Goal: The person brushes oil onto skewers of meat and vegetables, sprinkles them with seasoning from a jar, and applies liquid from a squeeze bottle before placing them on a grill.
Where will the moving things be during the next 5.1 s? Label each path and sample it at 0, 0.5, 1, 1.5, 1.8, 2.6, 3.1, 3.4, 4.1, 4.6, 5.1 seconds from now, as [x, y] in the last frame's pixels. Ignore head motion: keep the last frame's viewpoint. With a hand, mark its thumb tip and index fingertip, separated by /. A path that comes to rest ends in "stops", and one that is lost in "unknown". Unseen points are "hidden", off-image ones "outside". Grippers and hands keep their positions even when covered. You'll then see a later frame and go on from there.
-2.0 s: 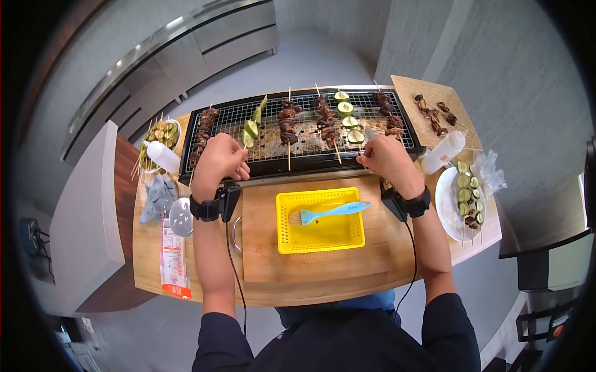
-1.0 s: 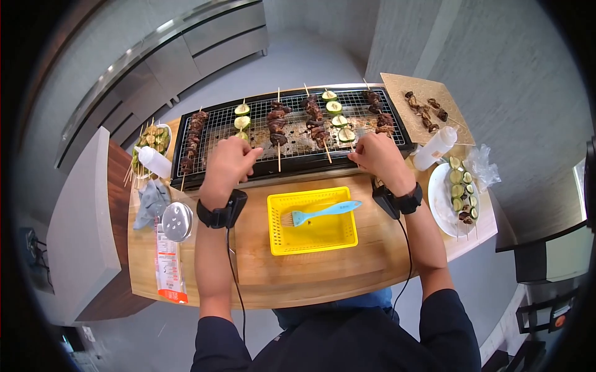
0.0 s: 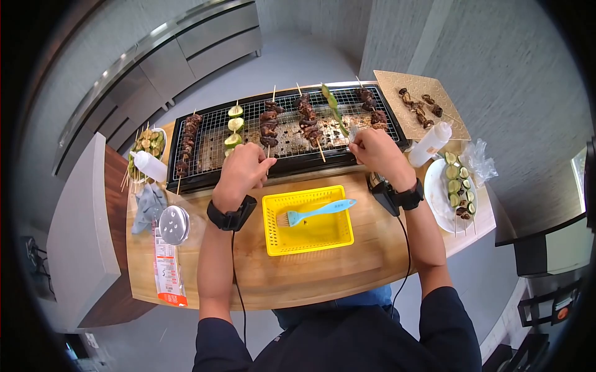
left hand: [275, 160]/[264, 171] [275, 162]/[267, 173] [277, 159]/[266, 170] [278, 159]/[271, 171] [270, 157]/[266, 170] [275, 160]/[271, 177] [280, 164]/[270, 175] [280, 164]/[271, 174] [281, 163]/[270, 177] [280, 166]/[271, 180] [282, 169]/[272, 184]
right hand: [353, 146]/[360, 150] [362, 140]/[371, 149] [320, 142]/[334, 149] [321, 155]/[332, 155] [327, 156]/[338, 156] [327, 152]/[337, 154] [335, 147]/[342, 153] [327, 147]/[331, 153] [321, 157]/[332, 165] [319, 161]/[330, 166] [320, 164]/[330, 170]

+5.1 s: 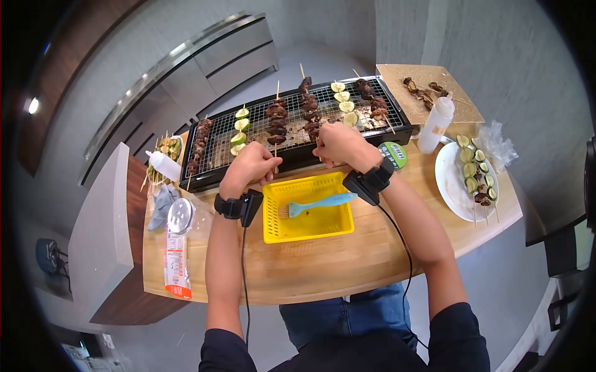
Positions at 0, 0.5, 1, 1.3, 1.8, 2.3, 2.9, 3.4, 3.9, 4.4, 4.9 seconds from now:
dark meat skewer: [310, 108] [306, 109] [306, 110] [306, 112] [325, 112] [324, 111] [307, 112] [306, 114] stops
left hand: [280, 160]/[272, 175] [280, 162]/[273, 174] [280, 162]/[274, 173] [281, 159]/[274, 172] [282, 156]/[273, 169] [279, 156]/[273, 168] [278, 154]/[272, 165] [271, 147]/[271, 163] [272, 147]/[272, 165] [277, 150]/[272, 169] [277, 150]/[272, 169]
right hand: [318, 153]/[329, 158] [318, 154]/[328, 157] [319, 154]/[328, 157] [317, 149]/[329, 155] [323, 153]/[330, 153] [323, 155]/[331, 154] [314, 141]/[325, 149] [313, 146]/[328, 153] [312, 147]/[325, 153] [317, 146]/[328, 153] [318, 147]/[329, 154]

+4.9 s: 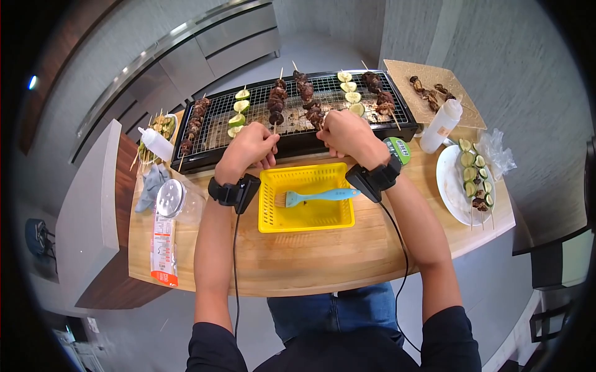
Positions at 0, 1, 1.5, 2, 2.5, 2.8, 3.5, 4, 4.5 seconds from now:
dark meat skewer: [308, 99] [309, 98] [308, 99] [309, 98] [322, 98] [311, 98] [312, 100] [308, 103] [308, 102]
left hand: [278, 135]/[271, 154] [278, 137]/[272, 155] [278, 137]/[271, 155] [279, 136]/[272, 155] [280, 131]/[272, 147] [269, 122]/[267, 136] [269, 124]/[269, 140] [280, 134]/[274, 152] [284, 130]/[275, 147]

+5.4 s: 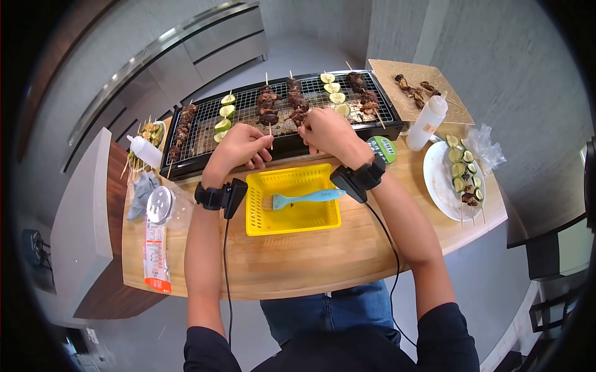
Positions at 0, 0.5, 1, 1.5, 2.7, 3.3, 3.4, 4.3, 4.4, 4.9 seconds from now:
seasoning jar with green lid: [380, 152] [380, 152] [380, 152] [393, 163] [398, 159] stops
left hand: [272, 137]/[269, 149] [273, 137]/[268, 149] [224, 140]/[215, 155] [221, 151]/[210, 162] [221, 155]/[230, 154] stops
right hand: [304, 131]/[313, 141] [297, 129]/[316, 141] [357, 137]/[363, 129] [385, 156]/[383, 145] [341, 135]/[336, 143] [339, 133]/[330, 143] [341, 133]/[331, 142] [346, 133]/[334, 135] stops

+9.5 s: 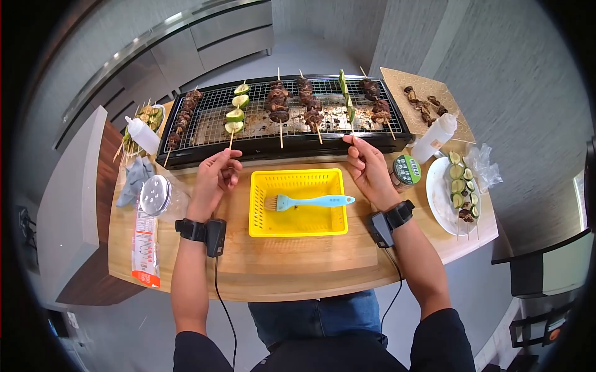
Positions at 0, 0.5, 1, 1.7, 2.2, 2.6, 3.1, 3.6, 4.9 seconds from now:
zucchini slice skewer: [237, 110] [238, 109] [236, 109] [222, 112] [221, 113] [224, 113] [225, 112] stops
left hand: [226, 149]/[239, 154] [226, 149]/[239, 154] [228, 150]/[239, 154] [225, 152]/[238, 153] [224, 151]/[236, 151] [223, 152]/[234, 150] [218, 151]/[231, 148] [214, 147]/[228, 158] [271, 143]/[282, 150]
right hand: [358, 139]/[346, 138] [354, 140]/[343, 139] [358, 139]/[346, 140] [358, 139]/[347, 139] [356, 139]/[344, 140] [355, 140]/[346, 140] [358, 138]/[348, 139] [364, 136]/[350, 142] [333, 141]/[318, 143]

